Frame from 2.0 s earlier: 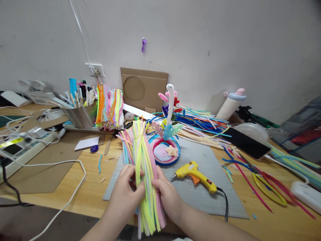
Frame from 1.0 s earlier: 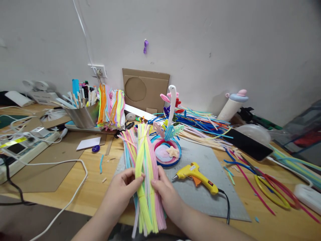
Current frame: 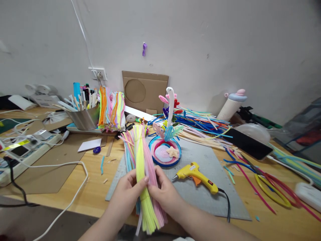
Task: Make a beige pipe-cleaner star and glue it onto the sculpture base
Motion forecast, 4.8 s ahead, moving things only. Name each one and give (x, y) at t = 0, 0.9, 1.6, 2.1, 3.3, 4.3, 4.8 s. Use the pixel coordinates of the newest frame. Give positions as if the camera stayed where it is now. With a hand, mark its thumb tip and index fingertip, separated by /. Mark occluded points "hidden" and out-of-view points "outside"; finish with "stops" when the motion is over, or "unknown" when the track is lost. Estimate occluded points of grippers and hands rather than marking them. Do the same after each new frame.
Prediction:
bunch of pale yellow pipe cleaners: (141, 179) (128, 169) (136, 165) (139, 161) (139, 162) (107, 159) (89, 157)
left hand: (152, 177)/(152, 175) (138, 157)/(136, 163) (146, 180)/(140, 177) (147, 179)/(142, 178) (145, 173)/(142, 179) unknown
right hand: (146, 183)/(146, 175) (149, 195)/(146, 165) (146, 188)/(148, 164) (150, 182)/(153, 160) (145, 190)/(151, 162) (149, 182)/(158, 157) (143, 197)/(146, 164)

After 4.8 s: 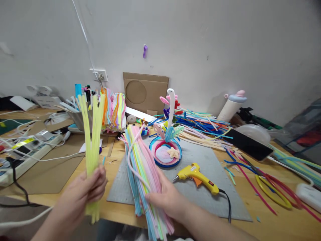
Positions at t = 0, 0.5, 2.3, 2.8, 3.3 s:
bundle of pastel pipe cleaners: (145, 181) (144, 185) (126, 174) (123, 177) hidden
bunch of pale yellow pipe cleaners: (92, 157) (108, 116) (158, 180) (161, 178) (236, 165)
left hand: (108, 164)/(106, 172) (119, 131)/(116, 135) (131, 182)/(117, 170) (134, 198)/(110, 181) unknown
right hand: (145, 197)/(147, 164) (146, 205)/(145, 167) (147, 193)/(139, 178) (150, 205)/(138, 192) (189, 192)/(179, 192)

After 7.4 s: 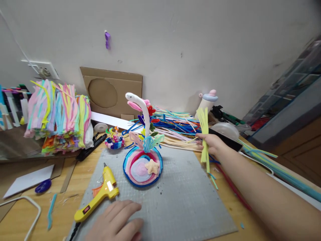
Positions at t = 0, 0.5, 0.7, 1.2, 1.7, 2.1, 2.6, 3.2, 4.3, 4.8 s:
bunch of pale yellow pipe cleaners: (205, 137) (249, 103) (250, 97) (210, 208) (203, 213) (205, 204) (200, 177) stops
single pale yellow pipe cleaner: hidden hidden hidden (179, 219) (175, 219) (187, 224) outside outside outside outside
right hand: (196, 133)/(194, 133) (226, 103)/(225, 101) (227, 113)/(227, 108) outside (208, 238)/(203, 234) (202, 213)/(200, 214) outside outside outside outside

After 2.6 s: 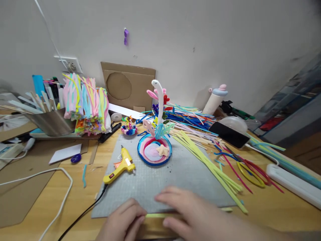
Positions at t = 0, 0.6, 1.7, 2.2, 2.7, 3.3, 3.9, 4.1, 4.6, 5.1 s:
single pale yellow pipe cleaner: (176, 214) (130, 209) (131, 210) (134, 209) (130, 180) (154, 189) (200, 188) (194, 186) (187, 186) (177, 179)
right hand: (170, 209)/(159, 197) (117, 209)/(109, 212) (115, 213)/(107, 220) (115, 218)/(112, 223) (98, 225)/(102, 224) outside/(109, 234) (173, 162)/(175, 163) (169, 161)/(170, 163) (165, 161)/(164, 173) (167, 163)/(167, 174)

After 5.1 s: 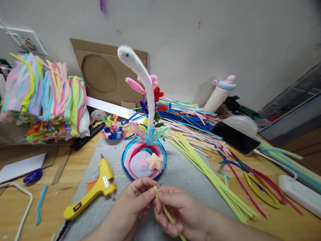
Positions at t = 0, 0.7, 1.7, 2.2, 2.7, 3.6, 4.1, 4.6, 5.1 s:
single pale yellow pipe cleaner: (172, 220) (175, 225) (178, 225) (159, 198) (169, 208) (191, 228) (190, 231) stops
left hand: (158, 189)/(156, 189) (154, 188)/(150, 191) (160, 193)/(155, 197) (160, 196)/(156, 192) (154, 196)/(159, 201) (153, 198)/(158, 204) (152, 198)/(156, 206) (163, 200)/(158, 203) (165, 199)/(157, 199)
right hand: (157, 190)/(157, 208) (157, 193)/(154, 214) (156, 192)/(158, 201) (157, 202)/(155, 209) (157, 200)/(161, 204) (159, 199)/(161, 200) (157, 199)/(161, 199) (159, 205)/(161, 199) (159, 200)/(162, 198)

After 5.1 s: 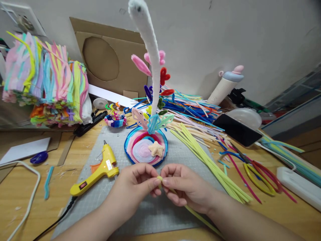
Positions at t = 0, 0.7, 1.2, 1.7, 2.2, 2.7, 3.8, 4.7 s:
single pale yellow pipe cleaner: (190, 209) (184, 210) (184, 208) (185, 208) (184, 210) (192, 213) (187, 209) (183, 211)
left hand: (166, 180)/(159, 181) (158, 177)/(161, 175) (156, 176)/(164, 169) (155, 176)/(165, 173) (160, 177)/(161, 173) (159, 177)/(157, 179) (159, 179)/(158, 183) (160, 177)/(157, 180)
right hand: (161, 180)/(163, 180) (163, 175)/(163, 186) (162, 172)/(163, 182) (163, 172)/(163, 182) (161, 172)/(162, 182) (159, 176)/(164, 181) stops

